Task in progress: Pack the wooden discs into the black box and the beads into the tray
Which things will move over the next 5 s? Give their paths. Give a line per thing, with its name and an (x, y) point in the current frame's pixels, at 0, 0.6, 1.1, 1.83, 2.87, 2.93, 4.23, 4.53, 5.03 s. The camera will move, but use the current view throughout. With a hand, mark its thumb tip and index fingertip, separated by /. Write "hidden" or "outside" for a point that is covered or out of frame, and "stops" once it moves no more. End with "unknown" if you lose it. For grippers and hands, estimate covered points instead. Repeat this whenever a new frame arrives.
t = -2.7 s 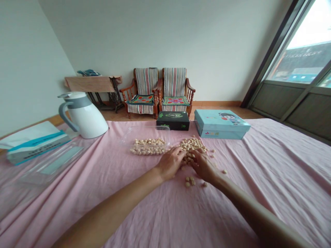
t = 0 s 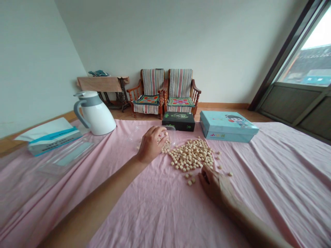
left hand: (166, 139)/(167, 136) (173, 168)/(175, 169) (172, 141)/(175, 138) (176, 154)/(179, 148) (161, 138)/(158, 140) (162, 138)/(159, 142) (163, 133)/(164, 130) (169, 160)/(174, 161) (169, 148)/(170, 149)

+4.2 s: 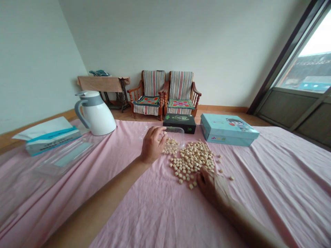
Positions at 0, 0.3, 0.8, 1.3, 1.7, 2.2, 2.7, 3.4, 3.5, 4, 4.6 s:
left hand: (166, 135)/(167, 132) (171, 162)/(176, 164) (171, 150)/(172, 151) (174, 161)/(180, 160) (171, 161)/(175, 162) (165, 142)/(171, 140) (171, 164)/(178, 165) (176, 156)/(175, 156) (174, 170)/(173, 167) (170, 158)/(173, 160) (174, 171)/(175, 170)

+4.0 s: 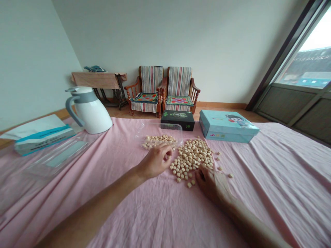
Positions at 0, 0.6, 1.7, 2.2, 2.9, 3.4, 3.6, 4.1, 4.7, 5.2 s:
left hand: (167, 157)/(171, 159) (171, 169)/(173, 169) (171, 164)/(173, 166) (165, 144)/(168, 140) (148, 147)/(153, 143) (143, 145)/(141, 136) (144, 145)/(142, 138) stops
right hand: (199, 171)/(201, 177) (199, 172)/(201, 177) (199, 171)/(200, 175) (200, 172)/(200, 176) (198, 165)/(197, 169) (184, 155)/(182, 157) (189, 145)/(187, 146) (191, 159)/(188, 161) (190, 137)/(187, 135) (197, 183)/(193, 184)

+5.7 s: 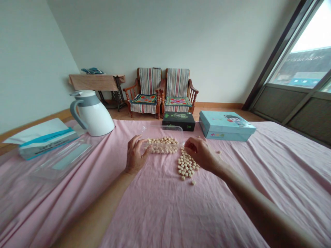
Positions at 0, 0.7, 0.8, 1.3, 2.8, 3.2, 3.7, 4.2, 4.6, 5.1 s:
right hand: (188, 149)/(187, 150) (188, 147)/(185, 144) (187, 151)/(185, 151) (195, 179)/(191, 180) (195, 168)/(194, 171) (196, 168)/(192, 169) (193, 169)/(190, 171) (190, 159)/(186, 160) (186, 170)/(186, 174) (192, 167)/(187, 169)

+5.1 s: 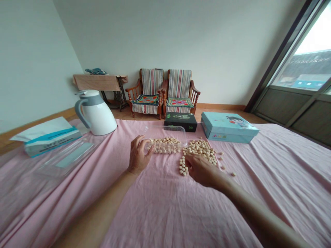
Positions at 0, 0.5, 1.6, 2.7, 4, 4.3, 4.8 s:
left hand: (153, 147)/(151, 142) (152, 146)/(151, 141) (181, 178)/(183, 176) (179, 170)/(181, 169) (175, 141)/(177, 138) (181, 167)/(185, 167) (176, 141)/(177, 139)
right hand: (194, 168)/(189, 170) (200, 151)/(198, 153) (215, 151)/(213, 151) stops

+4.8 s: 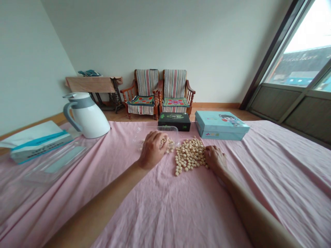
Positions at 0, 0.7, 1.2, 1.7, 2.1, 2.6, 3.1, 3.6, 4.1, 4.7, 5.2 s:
left hand: (166, 142)/(168, 140) (174, 171)/(177, 173) (174, 159)/(175, 160) (175, 171)/(179, 172) (174, 147)/(176, 147) (176, 166)/(179, 167) (178, 161)/(181, 162) (176, 166)/(178, 167) (178, 160)/(180, 162) (175, 147)/(176, 149) (177, 160)/(179, 162)

